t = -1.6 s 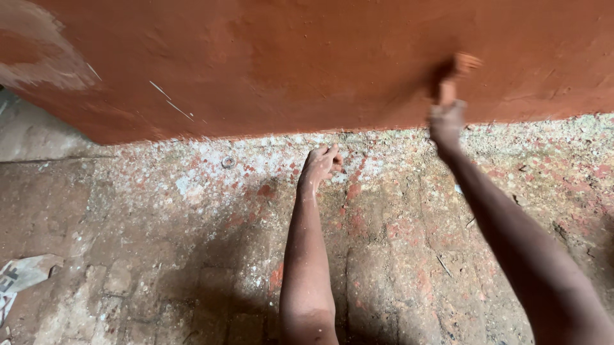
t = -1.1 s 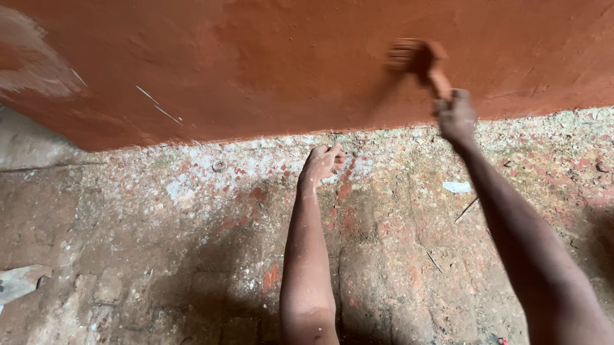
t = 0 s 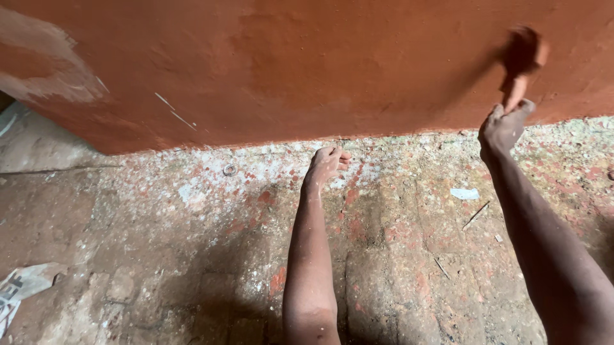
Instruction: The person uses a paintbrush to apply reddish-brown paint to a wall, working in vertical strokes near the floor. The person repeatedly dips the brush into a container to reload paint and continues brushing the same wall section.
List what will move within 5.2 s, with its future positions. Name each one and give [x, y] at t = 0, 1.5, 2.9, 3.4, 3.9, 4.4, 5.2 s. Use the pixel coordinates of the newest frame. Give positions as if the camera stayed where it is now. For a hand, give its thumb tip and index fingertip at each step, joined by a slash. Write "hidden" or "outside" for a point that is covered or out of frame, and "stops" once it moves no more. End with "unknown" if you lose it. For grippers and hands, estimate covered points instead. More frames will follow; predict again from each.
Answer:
paint-covered wide paintbrush: [522, 69] [369, 56] [376, 50] [273, 128] [411, 8] [276, 114] [288, 107]
left hand: [339, 146]/[345, 157] [369, 102]/[368, 105] [378, 82]/[378, 76] [287, 133]/[280, 131] [379, 61]/[380, 44] [279, 114]/[280, 114] [283, 107]/[292, 113]
right hand: [506, 105]/[519, 105] [405, 118]/[393, 107] [404, 132]/[402, 127] [404, 135]/[401, 132] [395, 138]/[391, 134] [404, 137]/[401, 133] [394, 138]/[391, 134]

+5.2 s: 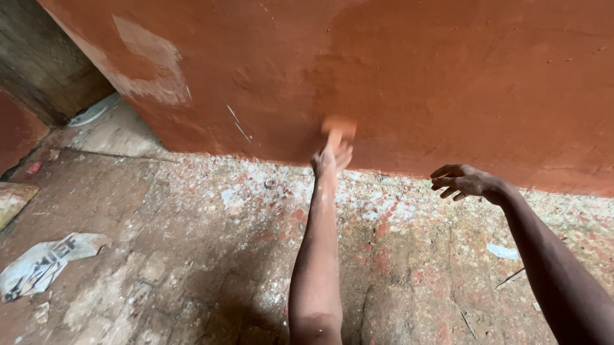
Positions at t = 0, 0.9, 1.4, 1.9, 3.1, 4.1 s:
paint-covered wide paintbrush: [337, 133] [355, 158] [399, 166] [406, 174] [407, 171] [429, 174]
left hand: [332, 132]/[339, 140] [347, 161]/[352, 168] [382, 180]/[380, 197] [345, 172]/[348, 177] [360, 172]/[356, 179] [402, 187]/[413, 185]
right hand: [436, 181]/[433, 177] [413, 190]/[410, 185] [387, 170]/[378, 184] [389, 174]/[383, 179] [395, 182]/[393, 187] [408, 210]/[409, 208]

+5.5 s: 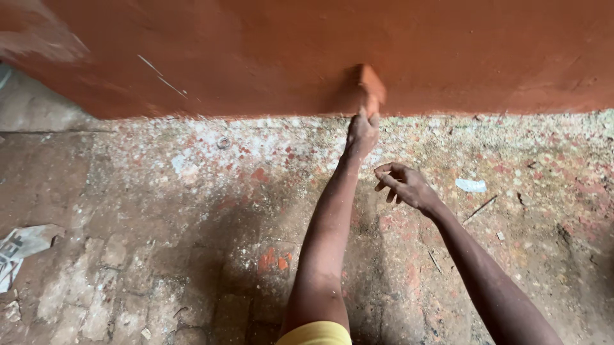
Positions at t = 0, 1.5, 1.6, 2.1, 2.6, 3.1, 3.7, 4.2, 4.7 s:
paint-covered wide paintbrush: [371, 94] [318, 40] [309, 45] [277, 43] [287, 115] [253, 44] [256, 6] [286, 70] [288, 33]
left hand: [364, 109]/[365, 115] [310, 77]/[310, 61] [300, 84]/[299, 69] [271, 68]/[280, 61] [289, 110]/[293, 114] [257, 82]/[273, 84] [260, 60]/[273, 53] [282, 74]/[299, 90] [299, 66]/[310, 72]
right hand: [379, 174]/[379, 175] [337, 168]/[337, 170] [336, 169]/[336, 170] [342, 164]/[342, 165] [345, 165]/[346, 169] [343, 163]/[344, 167] [342, 135]/[339, 133] [372, 110]/[374, 105] [336, 122]/[346, 102]

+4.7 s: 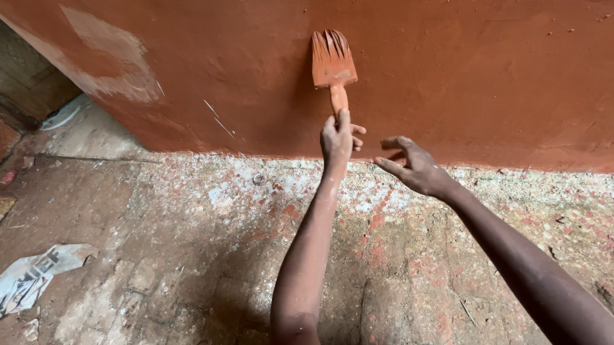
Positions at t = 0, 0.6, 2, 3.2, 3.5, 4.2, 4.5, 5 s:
paint-covered wide paintbrush: [336, 80] [420, 89] [284, 69] [395, 66] [423, 60] outside [588, 17] outside
left hand: [344, 109]/[350, 115] [400, 112]/[396, 99] [301, 96]/[281, 78] [384, 107]/[397, 90] [435, 109]/[411, 76] [431, 124]/[419, 106] [433, 114]/[422, 98] [405, 110]/[396, 96]
right hand: [377, 161]/[384, 144] [385, 132]/[410, 109] [360, 137]/[367, 124] [386, 116]/[402, 87] [418, 109]/[419, 88] outside [594, 70]/[587, 65] outside

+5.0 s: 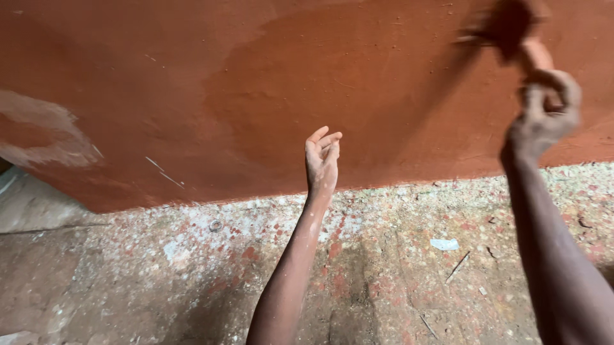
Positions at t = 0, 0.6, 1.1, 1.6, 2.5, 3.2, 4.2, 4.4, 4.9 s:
paint-covered wide paintbrush: [526, 40] [344, 88] [513, 72] [487, 84] [411, 133] [461, 122] [260, 177] [245, 195] [259, 139]
left hand: [334, 142]/[326, 130] [342, 144]/[336, 130] [313, 148]/[308, 138] [344, 151]/[339, 139] [354, 157]/[348, 146] [342, 160]/[337, 150] [283, 182]/[291, 183] [251, 190]/[251, 192] [274, 176]/[253, 158]
right hand: [540, 79]/[538, 73] [378, 119]/[376, 108] [529, 101]/[539, 91] [489, 115]/[508, 101] [443, 154]/[445, 146] [481, 153]/[482, 140] [315, 215]/[321, 194] [318, 217]/[321, 199] [317, 212]/[324, 196]

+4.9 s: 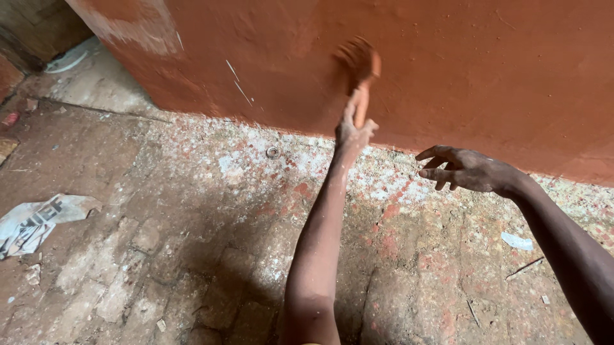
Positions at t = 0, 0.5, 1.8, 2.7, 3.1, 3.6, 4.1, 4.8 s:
paint-covered wide paintbrush: [365, 79] [312, 84] [354, 43] outside [549, 21] [574, 40] outside outside
left hand: [369, 124]/[349, 98] [311, 111]/[302, 105] [341, 81]/[352, 80] [537, 68]/[535, 40] [521, 81]/[525, 66] [533, 96]/[537, 84] [574, 38]/[587, 27] [496, 52]/[500, 42]
right hand: [419, 172]/[420, 159] [418, 165]/[416, 155] [429, 157]/[424, 147] [544, 83]/[576, 32] [531, 77]/[548, 40] [595, 72]/[578, 59] outside outside

